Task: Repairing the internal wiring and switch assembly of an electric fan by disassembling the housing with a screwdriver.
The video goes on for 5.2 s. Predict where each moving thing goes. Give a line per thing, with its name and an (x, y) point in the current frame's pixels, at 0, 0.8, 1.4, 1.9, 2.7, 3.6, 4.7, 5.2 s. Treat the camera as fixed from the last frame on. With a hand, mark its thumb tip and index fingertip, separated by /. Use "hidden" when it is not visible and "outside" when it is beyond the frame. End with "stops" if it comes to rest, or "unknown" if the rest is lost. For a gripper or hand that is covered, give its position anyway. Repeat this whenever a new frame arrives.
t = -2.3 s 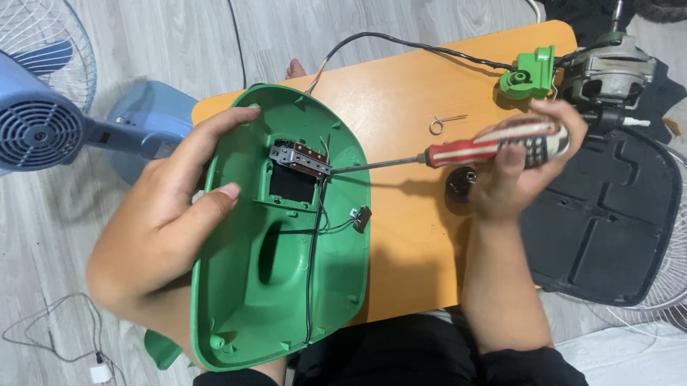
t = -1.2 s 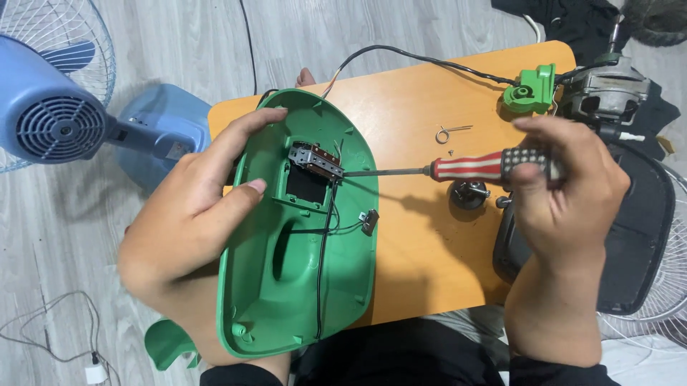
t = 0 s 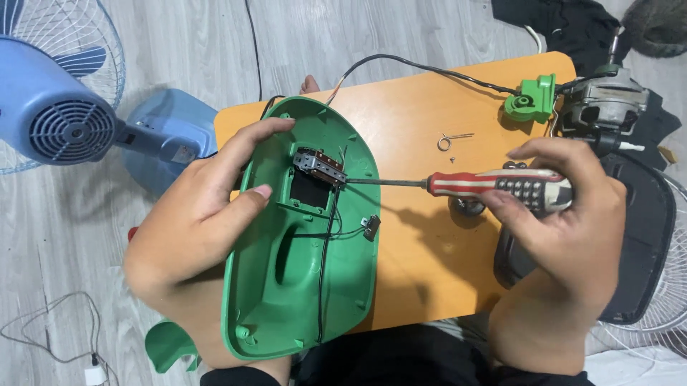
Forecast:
red and white flag-pattern screwdriver: (455, 184) (440, 158) (434, 157) (471, 141) (578, 133) (559, 144) (410, 194) (418, 192)
small silver screw: hidden hidden hidden hidden (362, 222) (317, 239) (319, 248) (322, 244)
left hand: (254, 199)/(287, 125) (238, 198)/(273, 125) (236, 199)/(271, 127) (242, 197)/(276, 127) (287, 249)/(305, 208) (310, 252)/(317, 235) (311, 263)/(317, 248) (312, 259)/(322, 237)
right hand: (489, 198)/(521, 157) (448, 169)/(472, 113) (457, 181)/(482, 129) (489, 123)/(516, 57) outside (676, 114)/(680, 70) (385, 162)/(391, 130) (333, 258)/(343, 221)

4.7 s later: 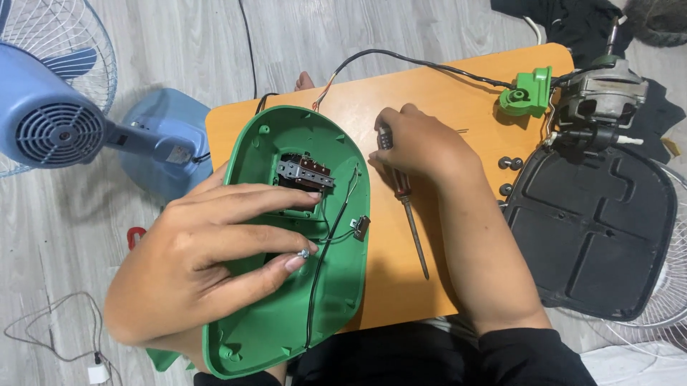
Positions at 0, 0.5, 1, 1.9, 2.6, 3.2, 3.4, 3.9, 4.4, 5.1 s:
metal push-button switch assembly with wires: (306, 173) (306, 173) (306, 173) (306, 173) (306, 173) (306, 173) (306, 173) (306, 173) (310, 183) (407, 204)
small silver screw: (304, 253) (306, 248) hidden hidden (442, 174) stops
black power cord: (318, 268) (318, 268) (318, 268) (318, 268) (324, 259) (360, 370) outside (348, 368) hidden hidden
left hand: (294, 269)/(300, 254) (295, 266)/(305, 242) (295, 265)/(295, 245) (310, 257)/(306, 223) (310, 248)/(314, 212) (313, 248)/(320, 206) (314, 249)/(319, 207) (309, 230)/(314, 192) (308, 248)/(316, 203) (303, 242)/(309, 198)
right hand: (377, 161)/(384, 127) (317, 264)/(326, 226) (315, 252)/(314, 246) (448, 168)/(450, 165) (344, 266)/(332, 249) (370, 356)/(366, 345) outside (376, 380)/(351, 356) (329, 206)/(332, 154) (411, 218)/(434, 178)

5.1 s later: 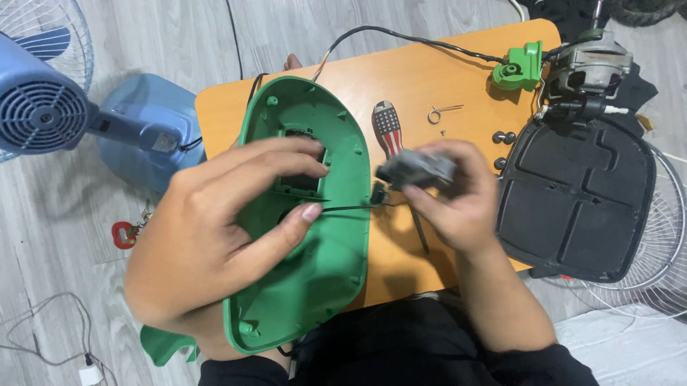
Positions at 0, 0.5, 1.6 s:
green plastic fan base housing: (298, 214) (302, 220) (313, 215)
metal push-button switch assembly with wires: (416, 170) outside (597, 168)
left hand: (310, 217)/(315, 171) (297, 215)/(303, 162) (298, 208)/(303, 160)
right hand: (407, 197)/(429, 155) outside (576, 181)/(605, 159)

